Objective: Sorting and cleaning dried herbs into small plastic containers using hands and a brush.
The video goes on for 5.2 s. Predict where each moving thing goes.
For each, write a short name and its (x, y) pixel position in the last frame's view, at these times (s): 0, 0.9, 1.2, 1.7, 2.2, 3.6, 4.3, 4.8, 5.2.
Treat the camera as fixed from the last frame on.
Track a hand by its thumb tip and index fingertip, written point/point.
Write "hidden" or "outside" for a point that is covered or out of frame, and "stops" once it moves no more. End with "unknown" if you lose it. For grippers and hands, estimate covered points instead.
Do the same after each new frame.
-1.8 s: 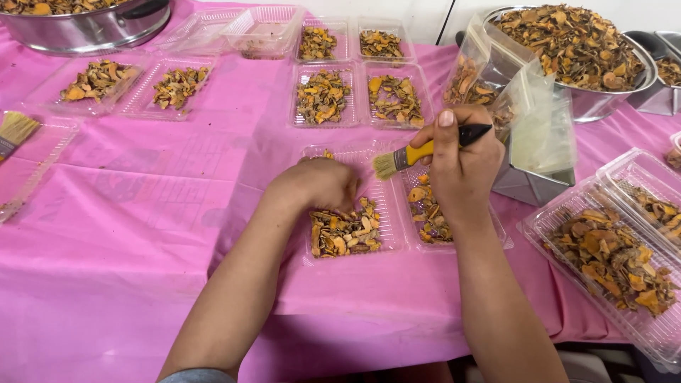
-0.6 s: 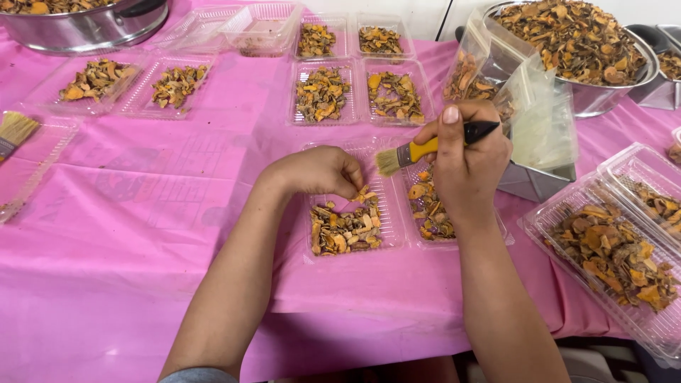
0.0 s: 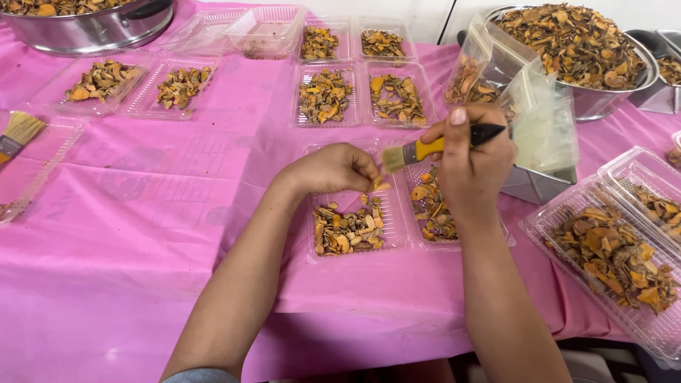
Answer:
yellow paintbrush with black tip: (436, 146) (440, 172) (421, 173) (516, 262) (519, 272) (514, 276) (512, 277) (667, 322) outside
orange dried herb slice: (380, 184) (373, 144) (357, 133) (331, 153) hidden hidden hidden hidden hidden
left hand: (371, 193)/(380, 186) (371, 151)/(383, 140) (356, 138)/(366, 124) (317, 153)/(320, 159) (360, 207)/(358, 201) (359, 174)/(368, 181) (357, 172)/(370, 178) (367, 178)/(368, 181) (377, 169)/(378, 169)
right hand: (466, 108)/(452, 120) (465, 180)/(453, 181) (447, 191)/(432, 187) (592, 263)/(580, 272) (589, 267)/(567, 269) (582, 269)/(566, 271) (582, 271)/(560, 273) (646, 353)/outside (652, 297)/(650, 269)

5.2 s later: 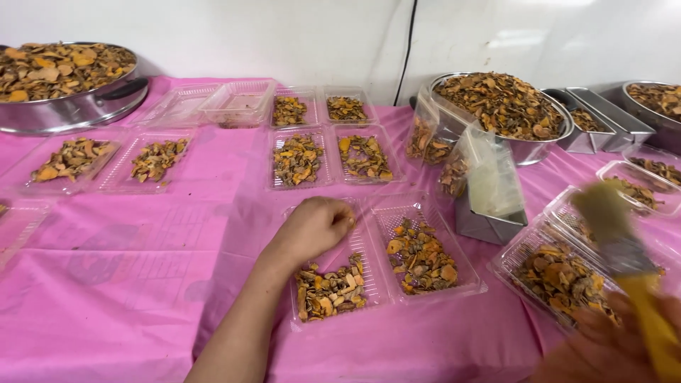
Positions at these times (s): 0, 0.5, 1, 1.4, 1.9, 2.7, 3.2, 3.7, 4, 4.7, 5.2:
yellow paintbrush with black tip: (641, 293) (391, 234) (399, 215) (397, 227) (409, 220) (408, 219) (545, 208) (519, 253) (505, 278) (480, 322) (418, 261)
small dried herb piece: hidden (342, 197) (324, 185) hidden hidden hidden hidden hidden hidden hidden hidden
left hand: (349, 227)/(350, 227) (338, 194)/(344, 190) (325, 182)/(328, 176) (303, 208)/(303, 202) (346, 266)/(344, 257) (348, 262)/(345, 252) (343, 250)/(345, 244) (346, 237)/(352, 227) (345, 239)/(352, 232) (366, 235)/(368, 220) (358, 222)/(366, 217)
right hand: (610, 325)/(603, 298) (410, 220)/(401, 227) (427, 232)/(407, 222) (431, 215)/(414, 218) (449, 208)/(426, 211) (438, 203)/(419, 211) (481, 222)/(461, 220) (588, 299)/(588, 288) (595, 320)/(592, 300) (572, 379)/(529, 346) (444, 290)/(434, 275)

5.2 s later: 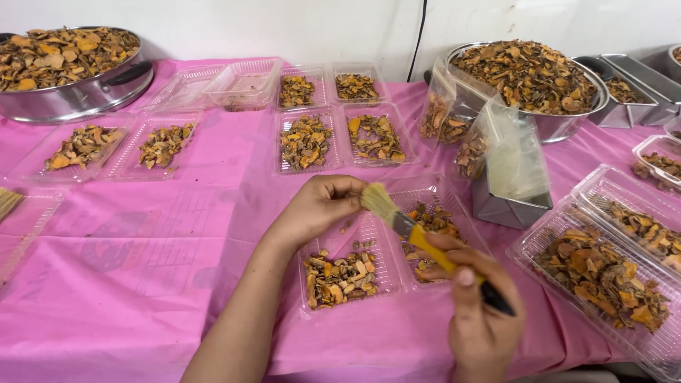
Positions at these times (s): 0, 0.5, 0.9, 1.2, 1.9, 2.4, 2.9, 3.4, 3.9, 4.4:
yellow paintbrush with black tip: (431, 245) (454, 251) (469, 252) (470, 254) (460, 277) (476, 283) (488, 284) (463, 277) (467, 281) (450, 274)
small dried herb piece: (363, 199) (334, 180) hidden hidden hidden hidden hidden hidden hidden hidden
small dried herb piece: hidden hidden hidden hidden (374, 230) (333, 202) hidden hidden hidden hidden
left hand: (368, 204)/(377, 199) (329, 186)/(331, 183) (334, 214)/(337, 205) (364, 255)/(354, 241) (373, 225)/(378, 224) (335, 200)/(333, 202) (351, 253)/(352, 246) (374, 226)/(383, 224) (370, 218)/(380, 216) (319, 195)/(317, 195)
right hand: (459, 276)/(448, 260) (491, 265)/(478, 255) (512, 270)/(500, 263) (515, 275)/(503, 265) (510, 286)/(497, 280) (527, 291)/(511, 287) (545, 292)/(525, 290) (513, 295)/(498, 280) (514, 322)/(497, 291) (496, 286)/(479, 273)

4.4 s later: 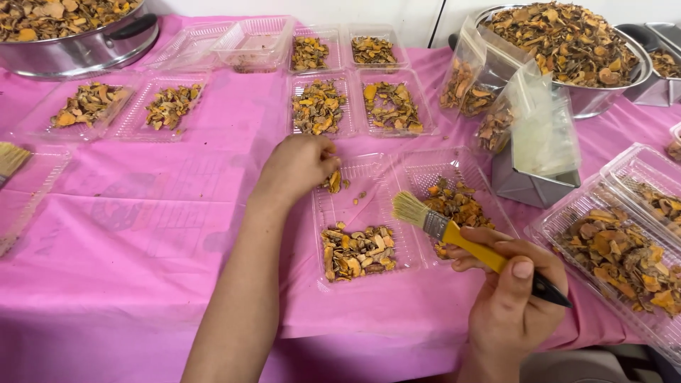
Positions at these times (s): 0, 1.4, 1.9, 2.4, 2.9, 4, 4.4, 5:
yellow paintbrush with black tip: (470, 246) (482, 248) (491, 252) (478, 263) (489, 236) (476, 231) (502, 246) (499, 248)
thin brown dried herb piece: hidden hidden hidden (381, 200) (399, 181) hidden hidden hidden
left hand: (333, 162)/(330, 161) (348, 234)/(366, 228) (363, 238)/(378, 234) (375, 205)/(398, 173) (395, 181)/(397, 172) (341, 144)/(353, 136) (363, 204)/(348, 203) (350, 218)/(349, 216)
right hand: (521, 260)/(502, 246) (536, 263)/(512, 249) (543, 267)/(521, 254) (516, 287)/(495, 268) (544, 271)/(534, 249) (512, 248)/(505, 233) (559, 271)/(545, 256) (556, 275)/(542, 260)

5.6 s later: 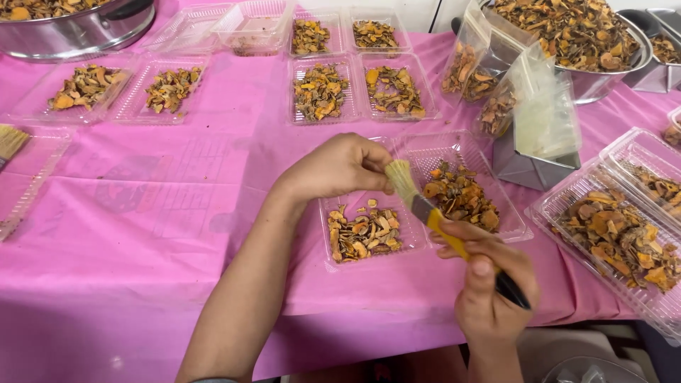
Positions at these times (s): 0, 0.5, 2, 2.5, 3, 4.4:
yellow paintbrush with black tip: (447, 230) (476, 237) (505, 245) (511, 256) (500, 248) (529, 256)
small orange dried herb piece: (389, 185) (356, 140) hidden hidden hidden hidden
small orange dried herb piece: hidden hidden hidden (415, 191) (412, 182) (375, 165)
left hand: (392, 193)/(399, 187) (350, 145)/(357, 143) (375, 197)/(371, 195) (413, 197)/(425, 185) (402, 183)/(414, 171) (394, 244)/(377, 222)
right hand: (495, 266)/(478, 253) (511, 259)/(502, 246) (557, 270)/(543, 254) (558, 276)/(538, 268) (568, 298)/(555, 270) (595, 280)/(574, 268)

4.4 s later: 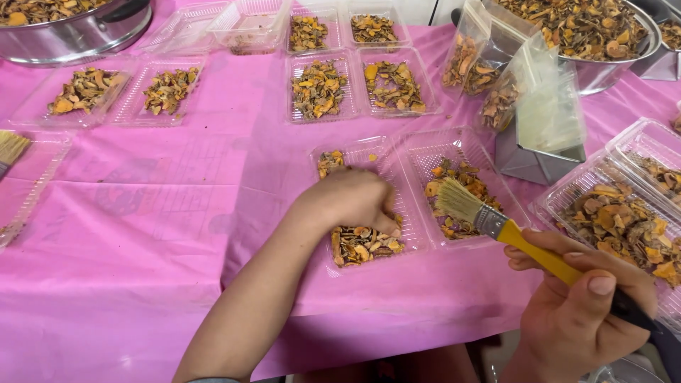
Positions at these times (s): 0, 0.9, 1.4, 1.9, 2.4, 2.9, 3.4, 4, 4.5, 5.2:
yellow paintbrush with black tip: (532, 250) (515, 261) (501, 249) (477, 248) (524, 256) (528, 257) (462, 243) (479, 244) (506, 233) (500, 225)
bright orange dried herb piece: hidden (408, 174) (409, 167) (373, 141) (355, 158) (355, 158) (355, 158) (355, 158) (355, 158) hidden
left hand: (394, 239)/(377, 217) (402, 179)/(414, 165) (402, 170)/(415, 161) (370, 141)/(379, 138) (354, 213)/(345, 203) (396, 186)/(404, 175) (403, 179)/(418, 135) (344, 144)/(350, 134) (394, 236)/(382, 216) (398, 175)/(413, 157)
right hand: (601, 274)/(579, 262) (562, 287)/(535, 263) (557, 306)/(537, 274) (517, 278)/(496, 258) (585, 288)/(567, 266) (599, 306)/(577, 277) (512, 291)/(491, 264) (519, 268)/(506, 248) (552, 254)/(535, 239) (536, 279)/(527, 250)

